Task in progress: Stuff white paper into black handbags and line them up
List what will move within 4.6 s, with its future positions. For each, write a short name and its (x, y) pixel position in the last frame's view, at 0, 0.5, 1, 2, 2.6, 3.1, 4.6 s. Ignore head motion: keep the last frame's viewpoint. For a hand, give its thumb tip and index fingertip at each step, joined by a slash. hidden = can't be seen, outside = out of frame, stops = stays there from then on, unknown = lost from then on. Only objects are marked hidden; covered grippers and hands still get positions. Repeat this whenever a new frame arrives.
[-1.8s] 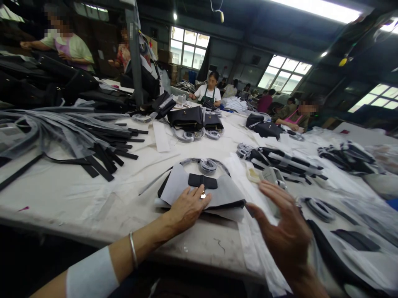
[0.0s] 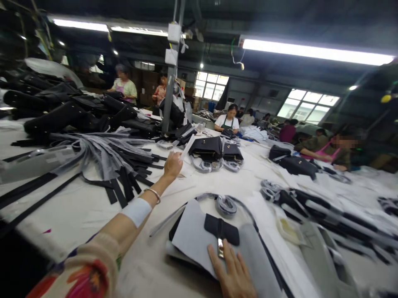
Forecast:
folded white foam pad: (187, 148) (219, 247) (220, 243) (216, 249) (216, 250) (217, 248) (217, 245)
left hand: (183, 161)/(184, 155) (211, 261)/(226, 251) (214, 254)/(228, 250) (212, 270)/(232, 270) (220, 285)/(228, 263) (221, 272)/(230, 257) (209, 267)/(224, 257)
right hand: (228, 272)/(209, 249) (226, 274)/(214, 253) (228, 278)/(219, 259) (227, 278)/(224, 247) (235, 274)/(227, 253) (240, 275)/(229, 253) (230, 271)/(225, 252)

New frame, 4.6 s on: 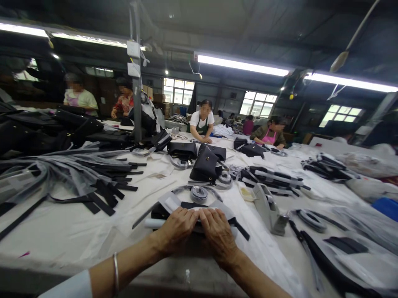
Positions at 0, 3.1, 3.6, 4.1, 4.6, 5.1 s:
black handbag with tissue-covered flap: (194, 215) hidden hidden (183, 197) (186, 195) (185, 191)
folded white foam pad: (194, 213) hidden hidden (160, 192) (161, 193) (157, 192)
black handbag with gold clasp: (206, 164) (215, 151) (211, 150) (214, 152) stops
right hand: (204, 224)/(198, 212) (201, 154)/(201, 153) (213, 161)/(212, 162) (231, 231)/(231, 215) (225, 210)/(224, 208) (211, 221)/(215, 210)

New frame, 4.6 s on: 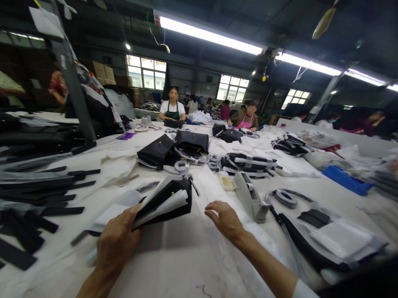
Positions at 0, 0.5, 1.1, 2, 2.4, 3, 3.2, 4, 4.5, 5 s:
black handbag with tissue-covered flap: (155, 207) (154, 203) (151, 201) (164, 218) (165, 219) (163, 221) (163, 221) (160, 223) (159, 225) (163, 223)
folded white foam pad: (113, 216) (107, 217) (110, 212) (162, 219) (162, 222) (161, 225) (159, 227) stops
left hand: (133, 221)/(141, 206) (130, 219)/(136, 205) (133, 216)/(143, 197) (163, 232)/(171, 221) (167, 239)/(177, 226) (163, 243)/(175, 231) (160, 245)/(173, 234) (176, 245)/(179, 242) (176, 248)/(183, 228) (176, 245)/(185, 229)
right hand: (206, 213)/(205, 210) (191, 228)/(195, 212) (185, 227)/(182, 230) (187, 277)/(175, 275) (187, 188)/(185, 187) unknown

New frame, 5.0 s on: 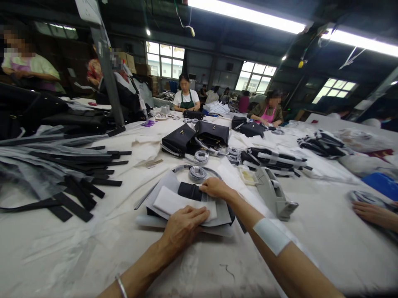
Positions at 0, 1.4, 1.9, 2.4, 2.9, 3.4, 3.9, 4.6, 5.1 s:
rolled white paper tube: (165, 223) (165, 223) (165, 223) (183, 225) (184, 240) (170, 236) (174, 224) stops
small white paper piece: hidden hidden hidden hidden (225, 266) (212, 263) (219, 240) (217, 221) (217, 221)
right hand: (201, 187)/(203, 191) (208, 227)/(210, 231) (185, 282)/(184, 279) (195, 252)/(188, 254) (230, 261)/(215, 259) (220, 256)/(206, 256) (226, 239)/(210, 237) (219, 215)/(212, 218) (215, 209)/(218, 214)

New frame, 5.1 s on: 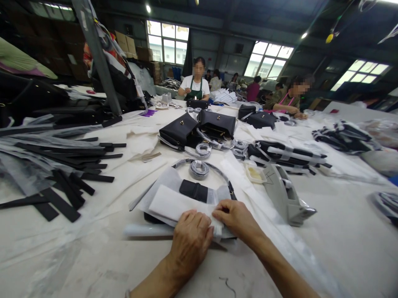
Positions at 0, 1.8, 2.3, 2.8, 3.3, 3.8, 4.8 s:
strip of clear tape: hidden (314, 208) (268, 219) (210, 213) (209, 203) hidden hidden
left hand: (210, 225)/(212, 226) (217, 238)/(221, 227) (216, 238)/(221, 227) (215, 237)/(220, 227) (215, 235)/(219, 226) (215, 236)/(219, 226) (154, 210)/(162, 197)
right hand: (216, 213)/(218, 219) (315, 203)/(315, 209) (272, 219)/(273, 227) (213, 219)/(214, 212) (213, 209)/(205, 190) (213, 193)/(213, 181) (186, 222)/(184, 198)

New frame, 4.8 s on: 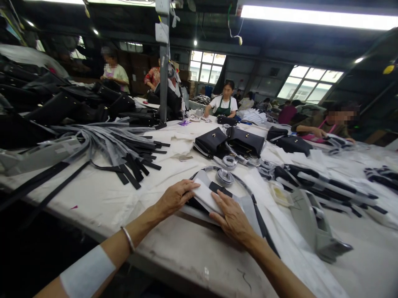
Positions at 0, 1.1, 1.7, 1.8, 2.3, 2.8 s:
black handbag with tissue-covered flap: (219, 205) (224, 214) (224, 214) (225, 213) (224, 213) (226, 208)
folded white foam pad: (215, 201) (228, 216) (228, 216) (228, 216) (227, 216) (229, 212)
left hand: (193, 193)/(199, 186) (196, 229)/(208, 208) (203, 218)/(208, 213) (203, 217)/(208, 214) (203, 229)/(208, 216) (205, 212)/(212, 204)
right hand: (213, 213)/(213, 194) (210, 223)/(208, 204) (215, 223)/(205, 209) (217, 223)/(206, 209) (219, 227)/(208, 211) (205, 218)/(209, 201)

